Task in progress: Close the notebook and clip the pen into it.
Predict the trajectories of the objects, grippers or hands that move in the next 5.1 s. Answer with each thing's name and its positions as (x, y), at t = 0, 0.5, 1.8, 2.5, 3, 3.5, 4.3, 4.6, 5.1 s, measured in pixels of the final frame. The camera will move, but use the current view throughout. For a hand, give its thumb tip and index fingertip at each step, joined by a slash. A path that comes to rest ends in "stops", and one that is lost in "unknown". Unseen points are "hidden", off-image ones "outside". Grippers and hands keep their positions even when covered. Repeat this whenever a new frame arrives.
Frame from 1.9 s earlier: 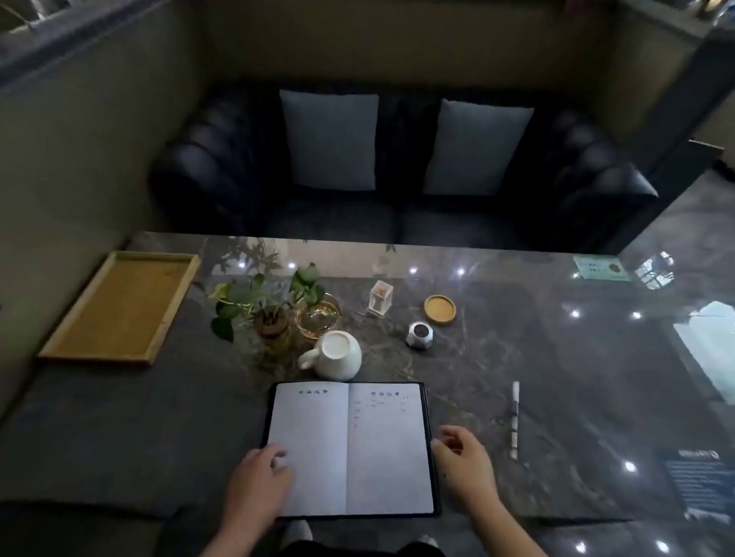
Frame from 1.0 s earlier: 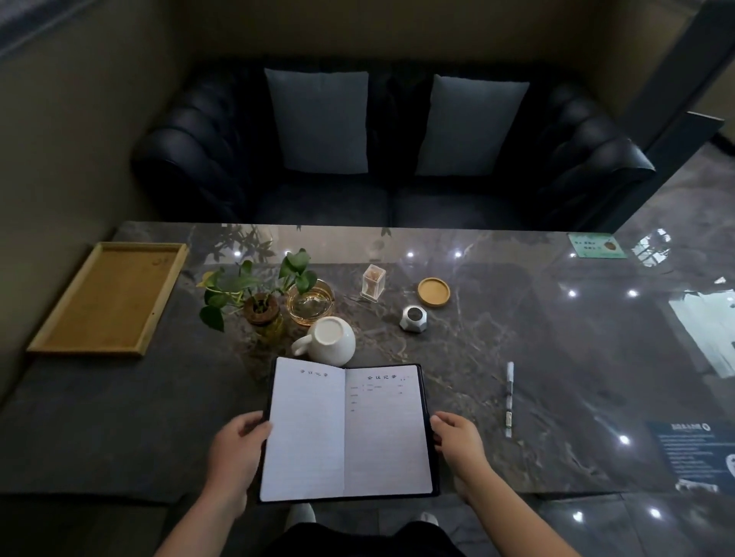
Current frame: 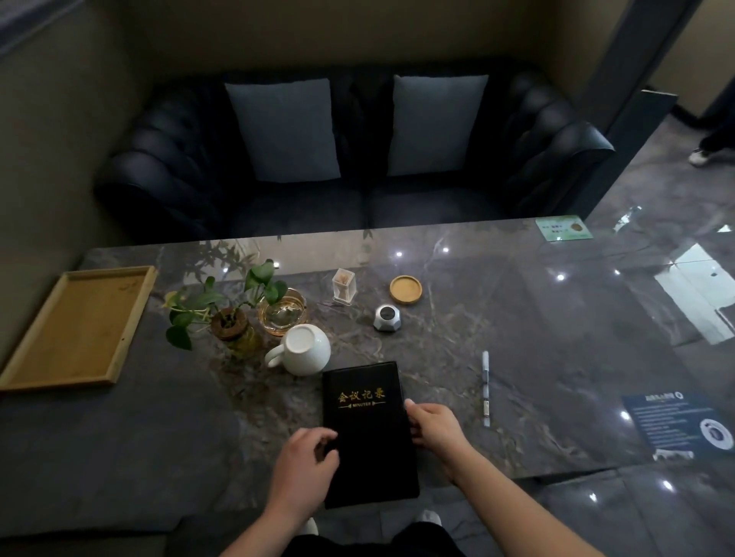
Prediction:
black notebook: (370, 434) (358, 416) (370, 390) (376, 386) (373, 388) (369, 391) (363, 397) stops
white pen: (486, 388) (486, 388) (486, 388) (475, 360) (402, 314) (376, 332) hidden hidden hidden
left hand: (335, 450)/(340, 435) (337, 424)/(314, 395) (335, 377)/(348, 352) (342, 363)/(350, 353) (340, 365)/(349, 355) (339, 369)/(351, 350) (336, 373)/(343, 339) (343, 361)/(325, 325) (346, 365)/(329, 346)
right hand: (404, 402)/(403, 421) (394, 408)/(389, 393) (432, 338)/(420, 354) (472, 361)/(473, 355) (401, 322)/(413, 262) (375, 336)/(367, 316) (357, 353)/(351, 334) (368, 353)/(353, 335) (374, 353)/(356, 331)

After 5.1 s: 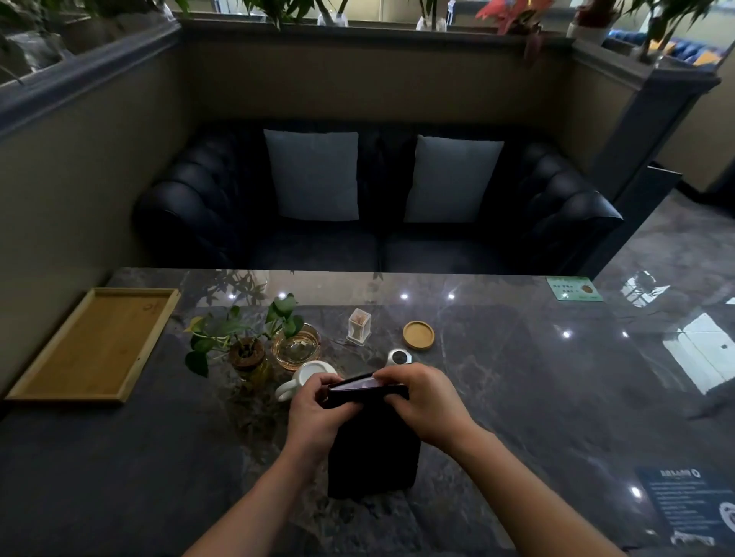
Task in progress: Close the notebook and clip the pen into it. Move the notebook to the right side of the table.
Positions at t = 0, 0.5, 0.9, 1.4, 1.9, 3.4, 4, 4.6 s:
black notebook: (372, 440) (396, 436) (482, 465) (557, 463) (564, 454) (622, 400) (605, 376) (605, 376)
left hand: (362, 407)/(346, 386) (367, 385)/(358, 373) (444, 409)/(435, 389) (500, 426)/(491, 393) (495, 433)/(487, 399) (505, 412)/(496, 386) (492, 406)/(489, 372) (372, 435)/(365, 393)
right hand: (390, 398)/(374, 374) (422, 398)/(423, 388) (524, 422)/(525, 421) (596, 421)/(601, 422) (532, 448)/(548, 419) (592, 389)/(602, 367) (563, 392)/(576, 371) (421, 391)/(427, 368)

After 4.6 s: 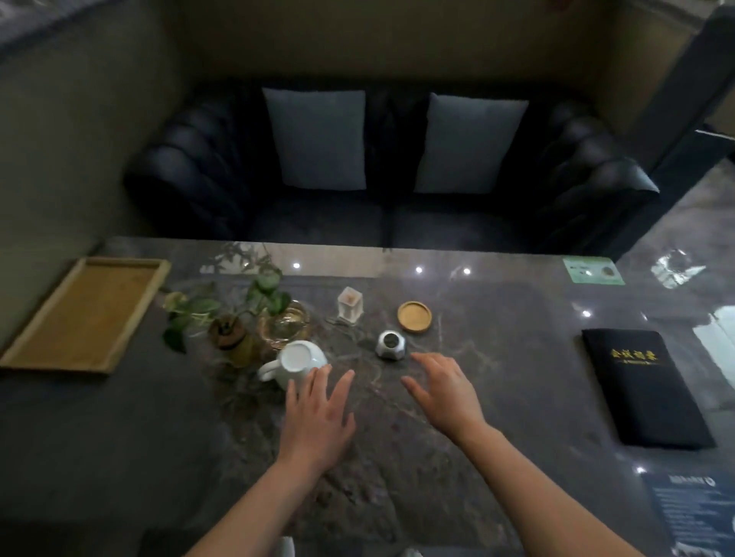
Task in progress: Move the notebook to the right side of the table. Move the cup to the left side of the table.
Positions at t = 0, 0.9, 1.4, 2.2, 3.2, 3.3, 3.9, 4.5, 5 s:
white cup: (299, 363) (278, 370) (288, 368) (294, 384) (283, 381) (283, 381) (278, 377) (195, 408) (49, 420)
left hand: (349, 424)/(345, 378) (234, 437)/(233, 405) (236, 436)/(232, 406) (263, 394)/(273, 398) (253, 393)/(252, 388) (262, 406)/(264, 408) (308, 405)/(308, 412) (209, 450)/(209, 452) (78, 453)/(74, 453)
right hand: (405, 379)/(414, 354) (264, 376)/(261, 346) (275, 384)/(274, 371) (311, 387)/(314, 382) (309, 423)/(306, 405) (325, 419)/(322, 398) (323, 411)/(329, 381) (273, 439)/(265, 413) (150, 423)/(152, 386)

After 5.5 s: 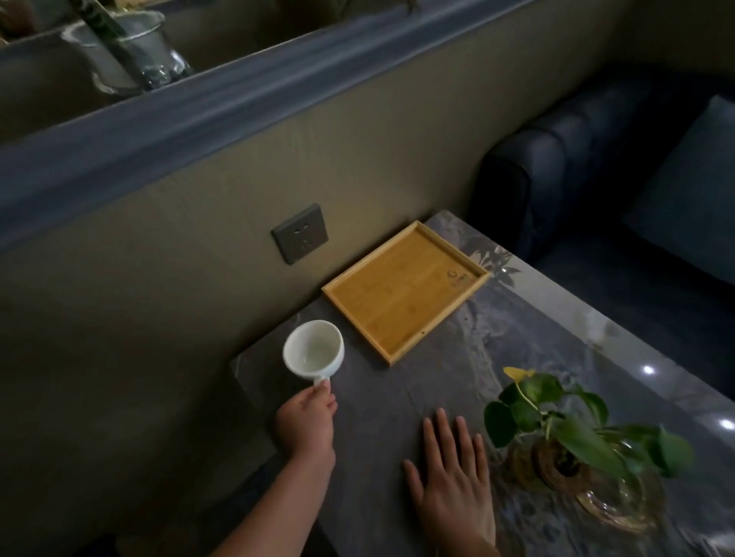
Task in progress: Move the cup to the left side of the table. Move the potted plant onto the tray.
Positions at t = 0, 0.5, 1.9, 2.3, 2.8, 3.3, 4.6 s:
white cup: (314, 350) (310, 333) (297, 315) stops
potted plant in glass vase: (554, 462) (554, 462) (554, 462) (554, 462) (554, 462) (554, 462) (541, 449)
left hand: (324, 384)/(328, 385) (327, 362)/(328, 364) (324, 336)/(324, 340) (323, 346)/(310, 347) (391, 446)/(393, 424) (501, 515)/(495, 472) (565, 490)/(527, 430)
right hand: (407, 467)/(429, 427) (408, 463)/(430, 422) (392, 423)/(418, 386) (392, 422)/(417, 384) (442, 450)/(453, 418) outside outside

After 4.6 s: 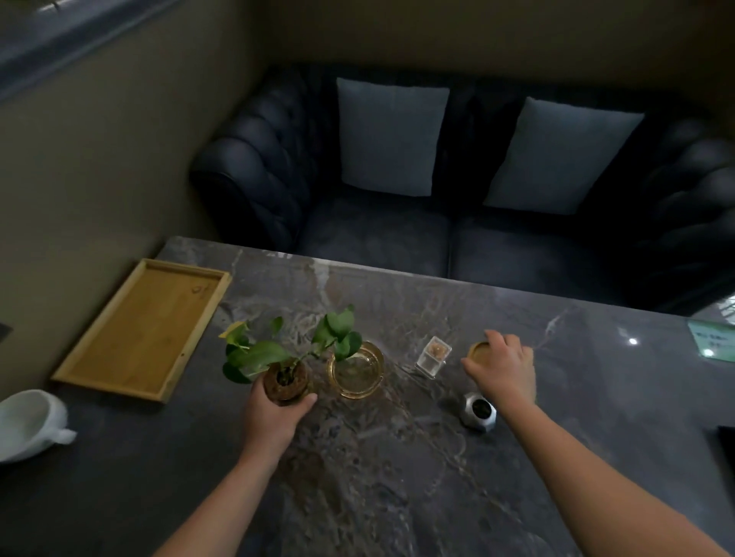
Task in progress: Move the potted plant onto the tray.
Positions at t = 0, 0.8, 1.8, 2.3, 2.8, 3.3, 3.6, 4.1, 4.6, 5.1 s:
potted plant in glass vase: (287, 384) (110, 376) (80, 355) (76, 344) (103, 283) (125, 254) (126, 255) (128, 257) (129, 258) (134, 260)
round wooden coaster: (481, 353) (266, 322) (187, 293) (157, 282) stops
left hand: (318, 399)/(285, 376) (159, 385)/(120, 369) (133, 359)/(80, 349) (125, 343)/(80, 339) (141, 286)/(107, 282) (158, 259)/(120, 256) (158, 260)/(125, 256) (159, 262)/(126, 258) (159, 262)/(122, 259) (158, 294)/(123, 282)
right hand: (465, 361)/(487, 335) (250, 337)/(265, 301) (156, 293)/(137, 268) (163, 282)/(156, 256) (226, 328)/(249, 304) stops

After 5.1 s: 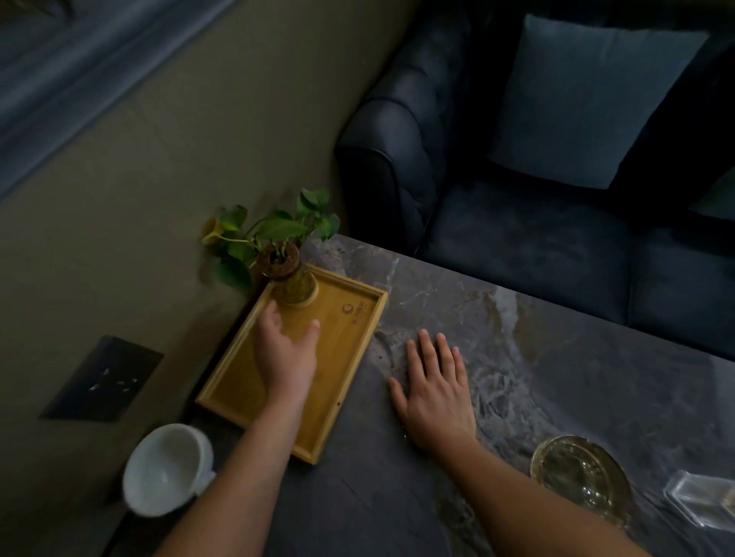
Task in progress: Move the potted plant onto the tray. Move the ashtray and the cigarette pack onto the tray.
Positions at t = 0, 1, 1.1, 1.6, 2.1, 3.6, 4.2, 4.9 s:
amber glass ashtray: (581, 481) (581, 481) (581, 481) (579, 480) (550, 481) (262, 375) (253, 371) (247, 376)
small silver faceted object with black top: hidden outside outside outside outside (340, 406) (323, 391) (313, 367)
left hand: (315, 322)/(275, 300) outside/(554, 459) outside/(567, 451) (626, 551)/(583, 433) (592, 547)/(536, 431) (290, 399)/(227, 353) (278, 400)/(225, 346) (341, 491)/(318, 449)
right hand: (393, 377)/(416, 340) outside outside outside outside (337, 421)/(344, 367) (323, 404)/(330, 352) (321, 381)/(314, 337)

